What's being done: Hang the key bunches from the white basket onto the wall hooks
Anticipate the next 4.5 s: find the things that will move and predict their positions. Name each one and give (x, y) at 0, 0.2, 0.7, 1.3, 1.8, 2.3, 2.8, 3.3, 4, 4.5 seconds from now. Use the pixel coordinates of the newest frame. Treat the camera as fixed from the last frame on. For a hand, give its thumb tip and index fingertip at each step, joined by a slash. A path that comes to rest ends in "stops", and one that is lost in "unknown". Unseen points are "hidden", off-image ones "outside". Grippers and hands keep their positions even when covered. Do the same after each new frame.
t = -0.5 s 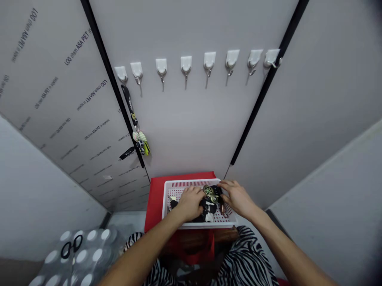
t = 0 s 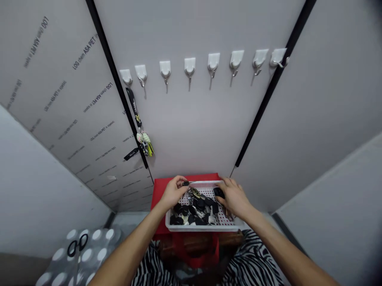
black car key fob with leather strap: (219, 194) (217, 194) (217, 199) (220, 205) (217, 198) (203, 172) (179, 185) (143, 124) (145, 120) (148, 119)
brass key bunch on large ring: (193, 191) (188, 192) (181, 195) (175, 197) stops
left hand: (188, 187)/(187, 183) (187, 184)/(187, 181) (188, 196)/(188, 190) (197, 211)/(198, 205) (198, 209)/(200, 205) (195, 194)/(196, 192) (181, 178)/(182, 177) (143, 95)/(143, 101) (145, 85)/(142, 94) (156, 134)/(154, 127)
right hand: (218, 197)/(214, 185) (216, 195)/(212, 187) (216, 204)/(218, 195) (216, 207)/(210, 194) (213, 192)/(206, 185) (213, 161)/(213, 157) (182, 181)/(179, 176) (143, 112)/(143, 109) (140, 100)/(141, 102) (166, 136)/(162, 135)

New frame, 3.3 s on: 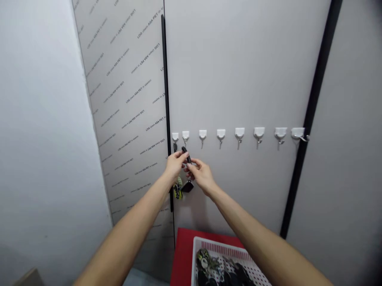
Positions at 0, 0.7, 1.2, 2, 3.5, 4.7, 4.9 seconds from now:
brass key bunch on large ring: (205, 261) (205, 261) (205, 261) (211, 263) (213, 240) (203, 160) (202, 160)
left hand: (189, 154)/(188, 157) (189, 145)/(186, 150) (192, 181)/(189, 174) (207, 260)/(210, 252) (213, 224)/(215, 217) (199, 160)/(201, 156) (204, 221)/(206, 218)
right hand: (188, 165)/(186, 162) (185, 154)/(185, 156) (199, 184)/(195, 182) (226, 267)/(219, 258) (214, 227)/(213, 233) (211, 156)/(209, 152) (221, 219)/(217, 217)

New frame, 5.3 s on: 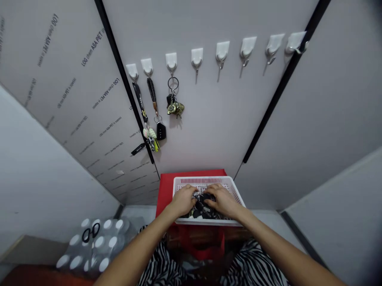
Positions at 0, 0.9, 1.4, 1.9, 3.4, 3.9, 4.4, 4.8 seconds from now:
key bunch with silver clip: hidden (203, 192) (199, 184) (198, 145) (196, 103) stops
left hand: (195, 199)/(199, 192) (197, 195)/(196, 192) (199, 184)/(202, 178) (199, 131)/(199, 128) unknown
right hand: (206, 201)/(203, 194) (205, 188)/(206, 193) (201, 186)/(197, 184) (197, 135)/(194, 141) (201, 170)/(197, 169) (197, 206)/(191, 201) (222, 201)/(215, 192) (216, 186)/(208, 181)

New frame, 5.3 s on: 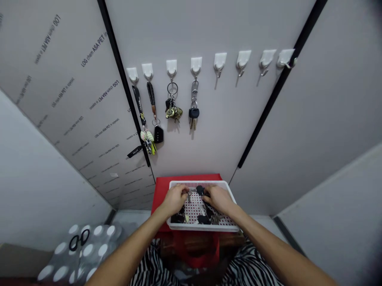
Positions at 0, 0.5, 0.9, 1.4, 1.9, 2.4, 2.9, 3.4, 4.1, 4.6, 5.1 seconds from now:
bunch of round black-headed keys: (201, 191) (201, 182) (210, 129) (214, 89) (216, 93) stops
bunch of long black-headed keys: hidden (210, 219) (210, 219) (210, 219) (210, 219) (206, 217) (198, 201) (198, 192) (239, 95) (236, 88) (235, 91)
left hand: (186, 195)/(190, 192) (200, 187)/(202, 177) (208, 130)/(208, 124) (217, 95)/(215, 83) (197, 174)/(200, 168) (195, 219)/(199, 208) (191, 202)/(193, 197) (201, 198)/(203, 188) (235, 106)/(239, 91) (237, 92)/(239, 80) (175, 191)/(179, 185)
right hand: (204, 197)/(206, 196) (205, 178)/(203, 182) (213, 117)/(212, 122) (221, 74)/(220, 79) (217, 156)/(212, 154) (212, 219)/(204, 207) (206, 199)/(201, 200) (203, 188)/(202, 191) (247, 83)/(245, 89) (246, 75)/(241, 79) (199, 186)/(194, 185)

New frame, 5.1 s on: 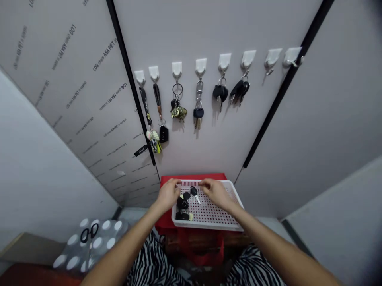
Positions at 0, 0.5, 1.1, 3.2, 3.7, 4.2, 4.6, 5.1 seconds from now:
black-headed keys with silver blades: (192, 194) (194, 193) (207, 180) (261, 91) stops
small bunch of black-headed keys: (182, 203) hidden hidden (197, 202) (210, 192) (270, 113) (300, 66) (282, 87)
left hand: (180, 188)/(183, 183) (182, 199)/(187, 194) (209, 183)/(211, 178) (189, 204)/(191, 198) (205, 192)/(206, 183) (265, 123)/(263, 113) (296, 83)/(296, 70) (231, 152)/(234, 143)
right hand: (204, 184)/(199, 183) (198, 191)/(196, 190) (209, 173)/(207, 177) (200, 206)/(198, 204) (212, 185)/(209, 187) (284, 100)/(282, 101) (317, 51)/(315, 50) (281, 114)/(277, 108)

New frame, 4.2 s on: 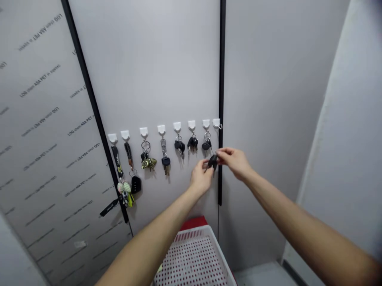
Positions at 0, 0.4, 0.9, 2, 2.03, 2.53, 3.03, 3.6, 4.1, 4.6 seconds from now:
key bunch with black lanyard and neon yellow tag: (124, 188) (124, 188) (124, 188) (124, 188) (124, 188) (124, 188) (121, 182) (110, 178) (134, 177) (126, 170)
black car key fob with leather strap: (133, 172) (133, 172) (133, 172) (133, 172) (133, 172) (133, 172) (133, 172) (116, 156) (141, 158) (134, 159)
brass key bunch on large ring: (147, 160) (147, 160) (147, 160) (147, 160) (147, 160) (147, 160) (147, 160) (147, 160) (146, 150) (143, 144)
key bunch with silver clip: (165, 157) (165, 157) (165, 157) (165, 157) (165, 157) (165, 157) (164, 157) (161, 143) (153, 138) (151, 135)
small bunch of black-headed keys: (213, 162) (219, 132) (217, 142) stops
left hand: (212, 170)/(210, 161) (219, 143)/(218, 134) (194, 197)/(197, 188) (156, 194)/(150, 176) (154, 187)/(146, 168) (154, 161)/(139, 137) (130, 169)/(114, 162) (119, 143)/(119, 142) (139, 147)/(138, 146) (137, 146)/(134, 147)
right hand: (217, 154)/(216, 154) (223, 126)/(222, 125) (221, 160)/(219, 155) (159, 195)/(160, 176) (158, 188)/(161, 166) (156, 160)/(166, 134) (158, 157)/(162, 152) (149, 139)/(147, 136) (140, 138)/(138, 140) (140, 137)/(141, 141)

